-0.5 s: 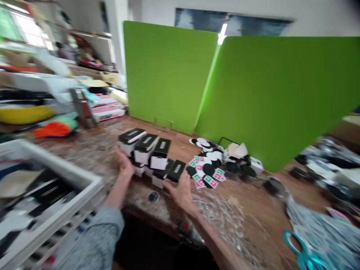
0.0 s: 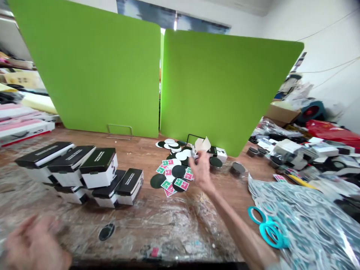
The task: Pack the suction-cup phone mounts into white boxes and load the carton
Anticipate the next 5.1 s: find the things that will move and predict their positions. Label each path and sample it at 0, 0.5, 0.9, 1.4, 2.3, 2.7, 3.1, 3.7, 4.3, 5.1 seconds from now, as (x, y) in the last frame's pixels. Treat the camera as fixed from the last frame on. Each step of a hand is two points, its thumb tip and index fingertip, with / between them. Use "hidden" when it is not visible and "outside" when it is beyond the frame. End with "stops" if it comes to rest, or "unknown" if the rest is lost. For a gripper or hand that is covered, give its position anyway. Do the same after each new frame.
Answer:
black-and-white product box: (202, 147) (199, 154) (165, 215) (154, 220) (184, 209) (184, 215) (183, 217) (184, 225) (184, 225) (46, 208)
bagged black suction-cup mount: (201, 164) (201, 164) (201, 164) (201, 171) (185, 209) (183, 223) (184, 221) hidden hidden hidden
right hand: (191, 158)/(196, 152) (215, 145)/(215, 151) (209, 171)/(202, 168) (202, 169)/(201, 165) (193, 217)/(190, 209) (196, 242)/(185, 232) (199, 220)/(195, 201) (200, 233)/(191, 217) (202, 240)/(191, 227) (207, 252)/(199, 231)

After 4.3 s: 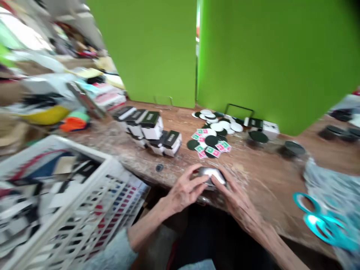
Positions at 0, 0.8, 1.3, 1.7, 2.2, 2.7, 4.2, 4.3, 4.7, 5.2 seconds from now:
black-and-white product box: (210, 178) (128, 144) stops
black-and-white product box: (263, 127) (263, 127) (263, 127) (265, 123) (280, 120) (222, 162) hidden hidden (222, 181) (221, 184)
bagged black suction-cup mount: (258, 139) (258, 139) (258, 139) (258, 139) (258, 139) (258, 133) (228, 165) (225, 167) (222, 170) (224, 173)
left hand: (204, 187)/(211, 179) (134, 146)/(126, 144) (195, 163)/(194, 158) (195, 162)/(193, 159) (202, 157)/(199, 151) (214, 155)/(209, 147) unknown
right hand: (224, 191)/(215, 178) (228, 201)/(223, 185) (266, 127)/(264, 123) (254, 120)/(252, 118) (302, 108)/(298, 116) (266, 130)/(261, 125) (224, 174)/(238, 154) (227, 175)/(234, 154) (228, 179)/(218, 164) (233, 185)/(224, 175)

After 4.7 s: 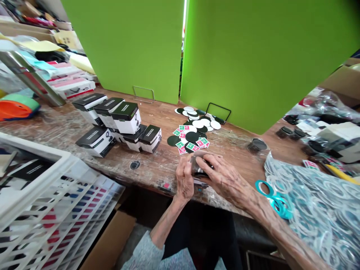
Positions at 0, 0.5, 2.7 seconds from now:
left hand: (186, 162)/(195, 155) (186, 165)/(195, 157) (195, 187)/(199, 178)
right hand: (204, 175)/(196, 161) (209, 180)/(201, 171) (214, 185)/(207, 174)

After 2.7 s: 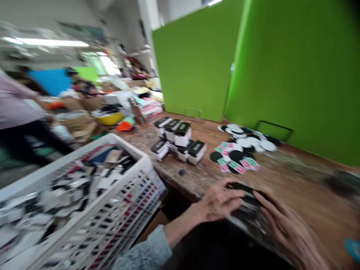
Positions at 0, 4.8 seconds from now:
left hand: (241, 205)/(245, 196) outside

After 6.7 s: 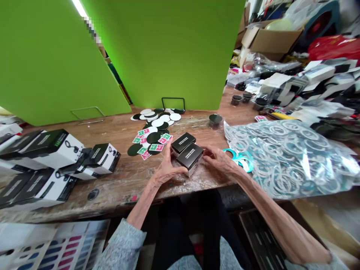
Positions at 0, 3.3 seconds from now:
pair of black-and-white boxes: (187, 151) (206, 134)
left hand: (188, 172)/(172, 138) (220, 188)/(216, 176)
right hand: (202, 159)/(198, 145) (273, 241)/(274, 178)

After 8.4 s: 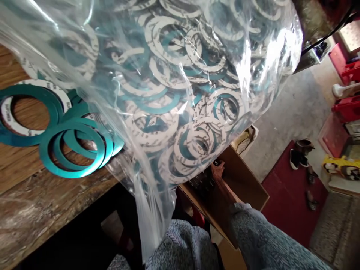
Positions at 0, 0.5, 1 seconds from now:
right hand: (214, 161)/(219, 161) (249, 196)/(252, 184) unknown

